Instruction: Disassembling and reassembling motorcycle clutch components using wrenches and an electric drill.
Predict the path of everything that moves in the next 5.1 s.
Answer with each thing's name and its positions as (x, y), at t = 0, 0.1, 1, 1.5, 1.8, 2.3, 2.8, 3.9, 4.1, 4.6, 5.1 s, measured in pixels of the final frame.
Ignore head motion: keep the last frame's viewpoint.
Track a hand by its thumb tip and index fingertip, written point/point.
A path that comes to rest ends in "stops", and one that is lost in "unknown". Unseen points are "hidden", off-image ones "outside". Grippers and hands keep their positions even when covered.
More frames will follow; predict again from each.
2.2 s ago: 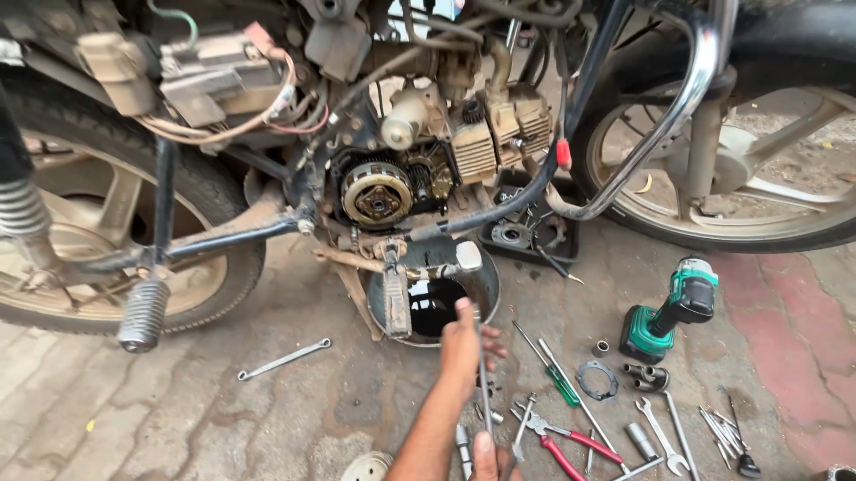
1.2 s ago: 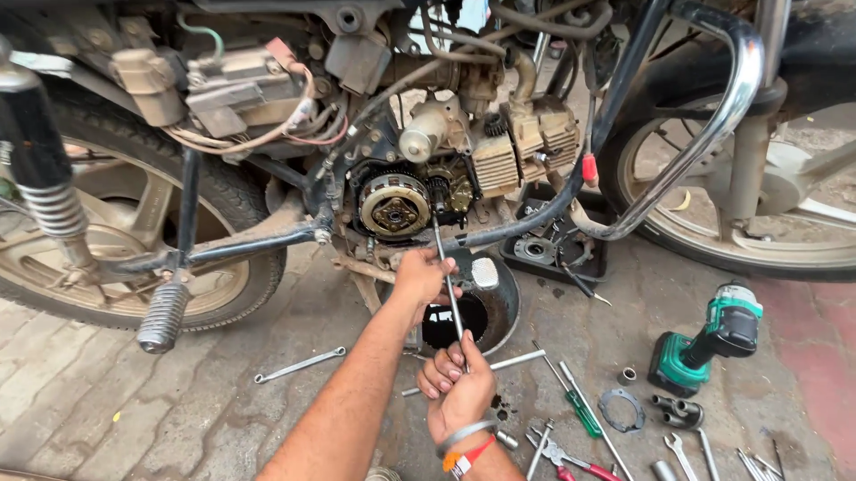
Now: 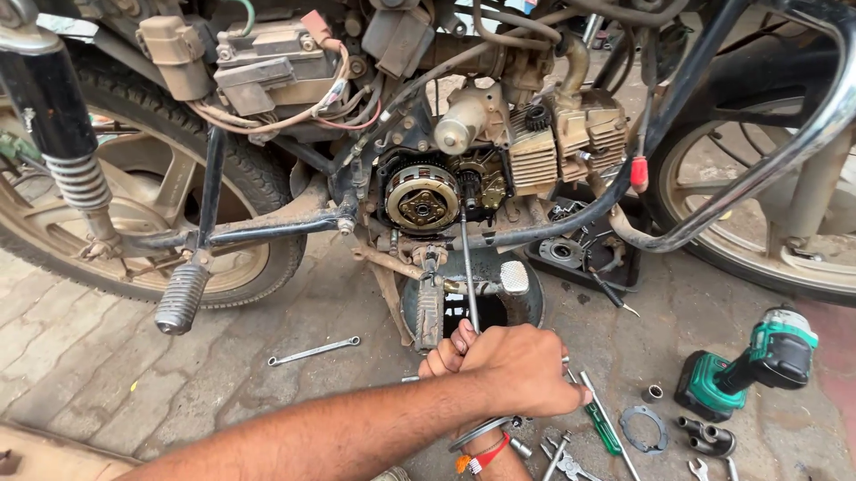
T-handle socket wrench: (471, 294) (469, 293) (474, 331) (405, 333) (405, 318) (408, 318) (406, 317) (394, 298) (410, 303) (408, 301) (412, 310)
left hand: (586, 403)/(541, 387) (574, 397)/(541, 384) (423, 260)/(425, 275) (410, 256)/(411, 250) (418, 248)/(413, 243) (418, 253)/(411, 244) (417, 251)/(404, 246) (401, 332)/(371, 365) (400, 302)/(390, 335) (430, 311)/(419, 332) (423, 309)/(414, 303)
right hand: (472, 325)/(465, 351) (472, 325)/(464, 351) (466, 357)/(466, 392) (392, 358)/(379, 388) (397, 338)/(379, 365) (411, 333)/(394, 356) (414, 330)/(396, 352) (380, 358)/(386, 351) (397, 372)/(408, 359) (382, 394)/(398, 338) (369, 425)/(415, 368)

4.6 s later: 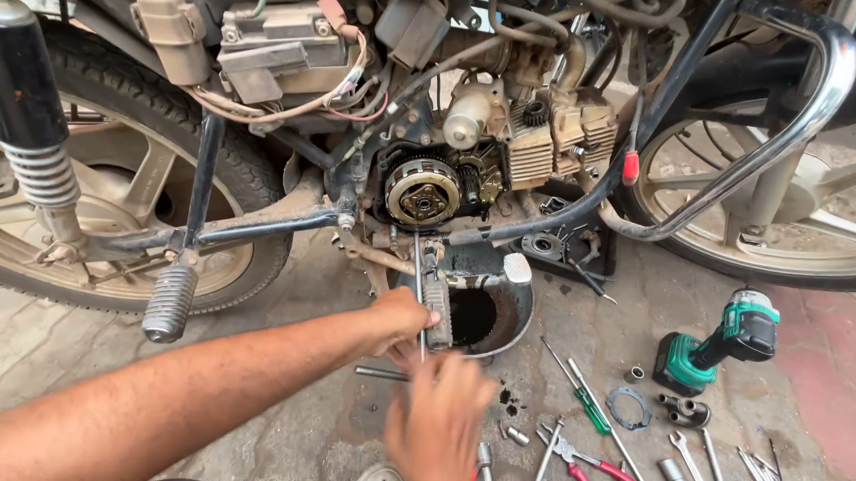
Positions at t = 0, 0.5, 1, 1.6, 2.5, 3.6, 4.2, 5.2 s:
T-handle socket wrench: (420, 305) (418, 313) (424, 317) (420, 321) (415, 315) (408, 317) (406, 353) (474, 302)
left hand: (437, 314)/(426, 335) (430, 312)/(417, 306) (432, 307)/(420, 296) (430, 306)/(422, 303) (428, 299)/(417, 297) (420, 301)/(414, 304) (414, 348)/(411, 336) (479, 279)/(471, 284)
right hand: (404, 402)/(422, 344) (385, 435)/(427, 373) (393, 429)/(430, 386) (404, 429)/(449, 372) (384, 431)/(421, 365) (383, 446)/(402, 389) (415, 440)/(471, 415) (493, 355)/(475, 362)

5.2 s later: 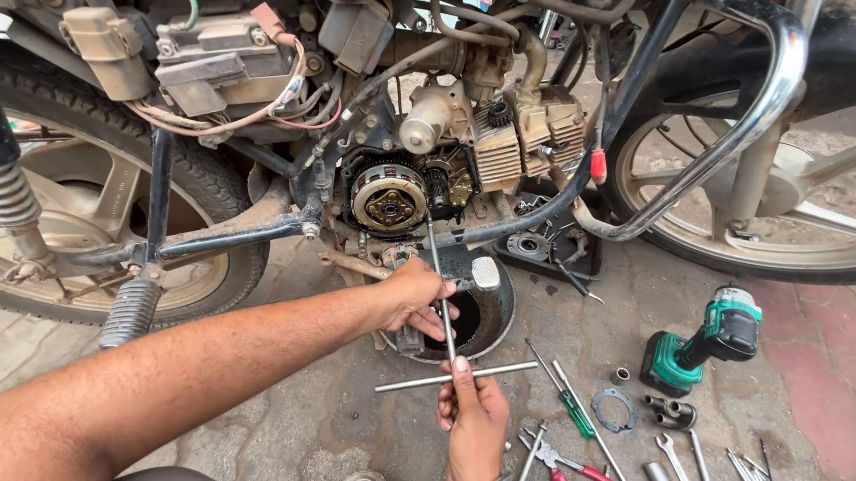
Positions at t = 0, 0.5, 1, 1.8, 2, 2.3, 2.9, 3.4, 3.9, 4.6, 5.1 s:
T-handle socket wrench: (445, 310) (444, 303) (451, 289) (449, 296) (454, 299) (453, 298) (452, 300) (452, 301) (450, 305) (441, 315) (398, 368)
left hand: (450, 286)/(445, 291) (450, 281)/(448, 289) (458, 261)/(455, 274) (457, 276)/(450, 280) (458, 277)/(451, 280) (457, 273)/(454, 279) (456, 269)/(457, 271) (454, 264)/(454, 267) (452, 261)/(457, 265) (446, 259)/(441, 261) (430, 313)/(426, 320)
right hand: (463, 365)/(446, 372) (467, 361)/(449, 368) (456, 346)/(468, 347) (456, 405)/(493, 361) (433, 416)/(459, 359) (433, 418)/(460, 370) (455, 407)/(472, 365) (439, 407)/(447, 358) (446, 412)/(481, 367) (508, 246)/(504, 251) (438, 219)/(434, 222)

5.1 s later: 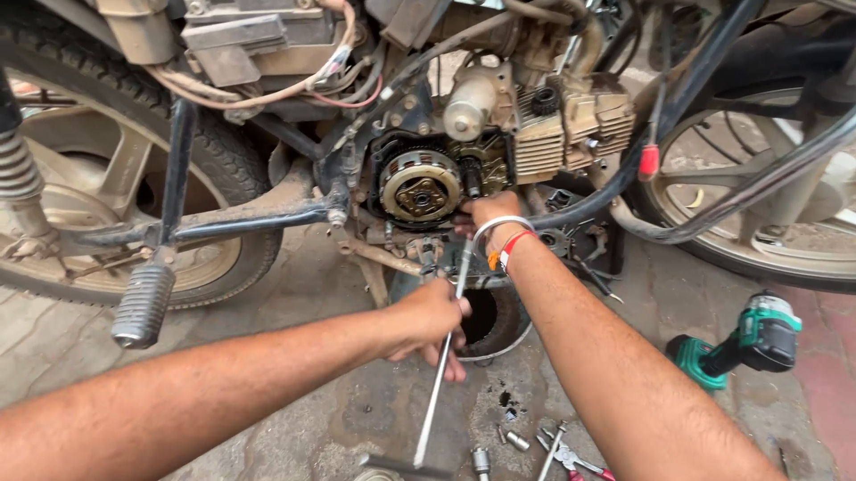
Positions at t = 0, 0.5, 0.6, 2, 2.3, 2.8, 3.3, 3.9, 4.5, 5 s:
T-handle socket wrench: (441, 367) (382, 430) (377, 440) (345, 424) stops
small steel bolt: hidden (464, 231) (464, 252) (506, 386) (492, 385) (495, 388) hidden hidden hidden hidden
left hand: (462, 305)/(456, 311) (370, 444)/(375, 437) (365, 449)/(369, 441) (417, 234)/(406, 229) (418, 233)/(408, 228) (416, 231)/(409, 238) (416, 233)/(411, 237) (418, 228)/(410, 235) (417, 228)/(407, 231) (417, 229)/(410, 239)
right hand: (467, 204)/(462, 207) (470, 227)/(464, 236) (475, 239)/(468, 250) (505, 348)/(494, 382) (488, 348)/(484, 380) (491, 348)/(486, 381) (472, 315)/(456, 334) (453, 234)/(439, 234) (454, 235)/(439, 234) (454, 225)/(440, 235)

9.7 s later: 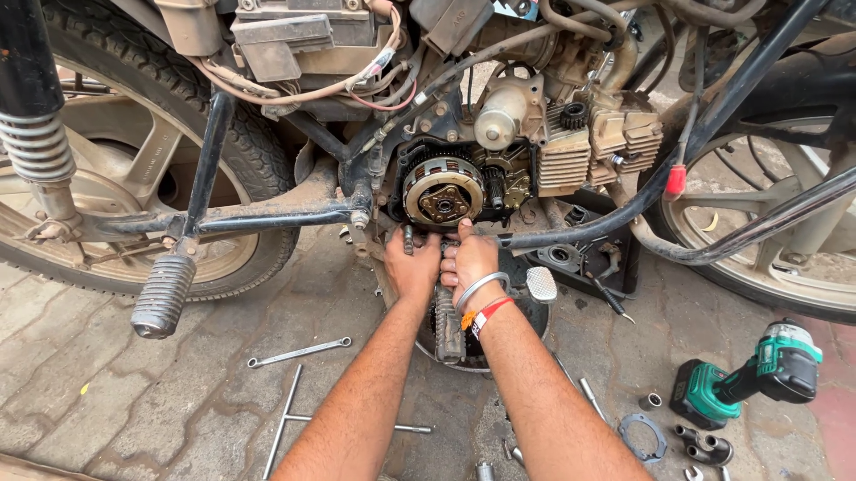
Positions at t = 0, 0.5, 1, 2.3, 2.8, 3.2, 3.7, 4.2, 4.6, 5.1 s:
curved black metal guard plate: hidden hidden hidden hidden hidden hidden (484, 230) (510, 227) (599, 246) (641, 319)
small steel bolt: hidden hidden hidden hidden (394, 261) (422, 223) (440, 230) (486, 234) hidden hidden
left hand: (432, 232)/(422, 238) (430, 232)/(421, 241) (428, 231)/(422, 238) (431, 229)/(423, 232) (404, 252)/(404, 258) (421, 233)/(413, 232) (443, 235)/(432, 233) (490, 242)/(479, 233) (597, 250)/(582, 238) (604, 213)/(589, 208)
right hand: (464, 218)/(451, 236) (464, 217)/(450, 235) (465, 215)/(454, 234) (462, 217)/(450, 233) (476, 216)/(478, 229) (487, 221)/(478, 230) (487, 213)/(497, 226) (534, 218)/(545, 225) (633, 239)/(641, 253) (685, 304)/(696, 314)

